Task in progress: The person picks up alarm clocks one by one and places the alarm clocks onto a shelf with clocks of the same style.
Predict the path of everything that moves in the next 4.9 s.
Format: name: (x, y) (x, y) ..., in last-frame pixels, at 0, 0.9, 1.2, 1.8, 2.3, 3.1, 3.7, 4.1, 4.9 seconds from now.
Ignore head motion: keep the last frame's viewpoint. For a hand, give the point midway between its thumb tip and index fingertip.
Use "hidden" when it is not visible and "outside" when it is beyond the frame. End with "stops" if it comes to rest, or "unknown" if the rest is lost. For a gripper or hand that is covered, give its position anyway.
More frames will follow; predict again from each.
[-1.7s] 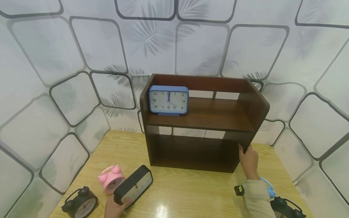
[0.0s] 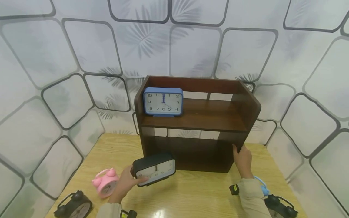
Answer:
black rectangular alarm clock: (154, 169) (181, 145) (190, 137) (207, 120) (212, 116) (213, 111) (213, 108) (213, 107) (214, 104)
left hand: (148, 172) (173, 148) (181, 140) (194, 123) (201, 118) (201, 109) (200, 105) (202, 105) (202, 102)

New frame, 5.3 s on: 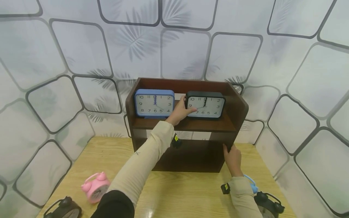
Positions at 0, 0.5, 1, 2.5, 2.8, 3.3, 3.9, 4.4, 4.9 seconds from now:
blue twin-bell alarm clock: (250, 187) (250, 187) (250, 187) (250, 187) (250, 187) (250, 187) (250, 187) (239, 187) (232, 185)
left hand: (193, 102) (193, 96) (196, 102) (135, 138) (136, 139) (137, 143) stops
right hand: (226, 146) (225, 146) (225, 146) (226, 144) (229, 149) (234, 163) (237, 173) (235, 177) (229, 176)

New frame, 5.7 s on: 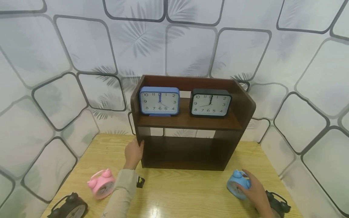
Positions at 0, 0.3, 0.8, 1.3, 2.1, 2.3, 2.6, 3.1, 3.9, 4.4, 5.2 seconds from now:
blue twin-bell alarm clock: (239, 185) (238, 184) (238, 184) (238, 184) (238, 185) (237, 185) (237, 184) (237, 185) (233, 182) (222, 172) (196, 150)
right hand: (238, 176) (237, 176) (240, 177) (241, 181) (237, 189) (237, 191) (236, 192) (237, 193) (234, 188) (225, 178) (200, 153)

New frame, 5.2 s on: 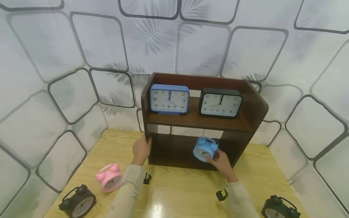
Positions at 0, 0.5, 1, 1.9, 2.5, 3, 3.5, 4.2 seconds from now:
blue twin-bell alarm clock: (205, 150) (188, 143) (175, 140) (169, 145) (168, 145) (168, 145) (165, 144) (163, 143)
right hand: (207, 154) (191, 146) (178, 143) (171, 146) (171, 146) (171, 145) (168, 143) (166, 143)

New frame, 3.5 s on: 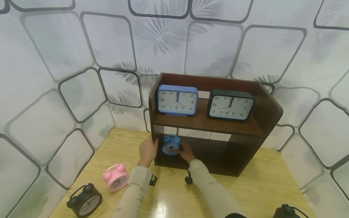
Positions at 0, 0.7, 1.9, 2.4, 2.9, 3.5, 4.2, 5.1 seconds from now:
right hand: (175, 145) (172, 144) (179, 146) (189, 152) (204, 161) (235, 178) (276, 191) (283, 204)

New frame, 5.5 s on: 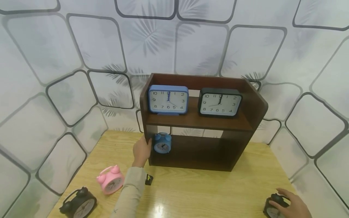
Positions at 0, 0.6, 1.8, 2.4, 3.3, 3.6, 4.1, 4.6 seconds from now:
black twin-bell alarm clock: (279, 208) (274, 203) (269, 196) (265, 193) (260, 191) (259, 190) (253, 188) (245, 179)
right hand: (272, 195) (268, 194) (271, 191) (266, 196) (258, 195) (260, 194) (254, 190) (245, 181)

